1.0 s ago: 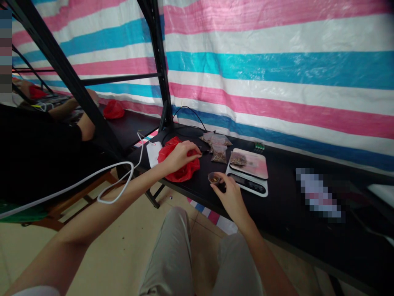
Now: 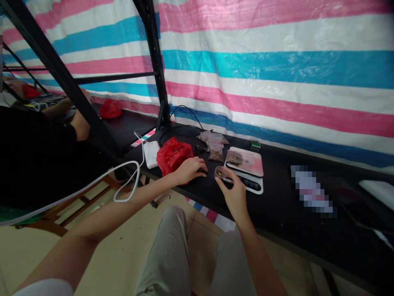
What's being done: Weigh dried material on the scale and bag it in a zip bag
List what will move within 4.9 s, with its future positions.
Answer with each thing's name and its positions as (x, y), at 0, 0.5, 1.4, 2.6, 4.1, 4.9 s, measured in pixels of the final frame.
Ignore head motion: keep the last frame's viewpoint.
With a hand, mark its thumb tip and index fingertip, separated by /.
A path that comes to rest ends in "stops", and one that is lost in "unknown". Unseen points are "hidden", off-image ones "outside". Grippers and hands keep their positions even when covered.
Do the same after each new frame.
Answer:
small clear plastic cup: (220, 173) (226, 173) (276, 163) (278, 150) (188, 171) (272, 168)
clear zip bag of dried material: (237, 158) (237, 158) (249, 159) (248, 158) (240, 159) (240, 159)
red plastic bag: (174, 156) (174, 156) (174, 156) (174, 156) (173, 166) (169, 146)
left hand: (206, 176)/(206, 172) (226, 179)/(224, 177) (254, 169)/(257, 156) (255, 165)/(255, 152) (181, 160)/(183, 154) (205, 146)/(208, 143)
right hand: (218, 177)/(220, 168) (217, 179)/(220, 170) (272, 168)/(272, 160) (275, 152)/(279, 145) (185, 176)/(187, 168) (267, 166)/(271, 157)

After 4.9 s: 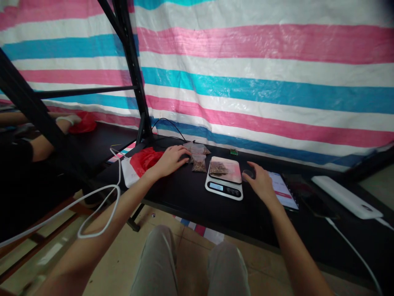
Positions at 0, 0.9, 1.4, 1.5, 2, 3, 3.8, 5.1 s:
red plastic bag: (147, 161) (147, 161) (147, 161) (147, 161) (147, 161) (147, 161) (147, 161) (154, 164)
left hand: (188, 159)/(191, 155) (215, 175)/(221, 166) (215, 175)/(220, 166) (215, 175)/(220, 166) (212, 164)/(216, 159) (192, 158)/(191, 156) (178, 152)/(172, 158) (147, 161)/(148, 159)
right hand: (244, 173)/(246, 164) (231, 172)/(228, 170) (230, 171)/(228, 171) (229, 172)/(228, 172) (241, 162)/(241, 161) (193, 158)/(188, 157) (204, 158)/(200, 157) (232, 166)/(227, 165)

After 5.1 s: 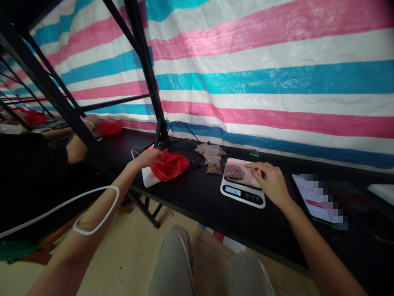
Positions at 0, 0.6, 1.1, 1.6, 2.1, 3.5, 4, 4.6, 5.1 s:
clear zip bag of dried material: (238, 173) (238, 173) (238, 173) (238, 173) (238, 173) (232, 161) (229, 164) (228, 166) (230, 167)
left hand: (163, 163)/(163, 161) (158, 158)/(161, 157) (161, 159)/(160, 158) (162, 155)/(161, 153) (169, 154)/(170, 157) (224, 149)/(229, 154) (221, 149)/(224, 153) (219, 151)/(222, 154) (224, 154)/(225, 155)
right hand: (251, 169)/(245, 167) (251, 170)/(245, 167) (252, 170)/(246, 167) (252, 170)/(246, 167) (255, 169)/(249, 165) (238, 153)/(240, 147) (237, 154)/(235, 155) (235, 157)/(235, 159) (234, 158)/(233, 158)

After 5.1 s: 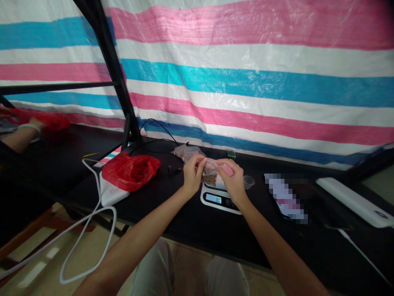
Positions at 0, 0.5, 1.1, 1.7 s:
clear zip bag of dried material: (211, 173) (212, 175) (215, 176) (218, 178)
left hand: (205, 160)/(206, 161) (205, 160)/(206, 160) (212, 166)/(212, 165) (215, 164)/(211, 164)

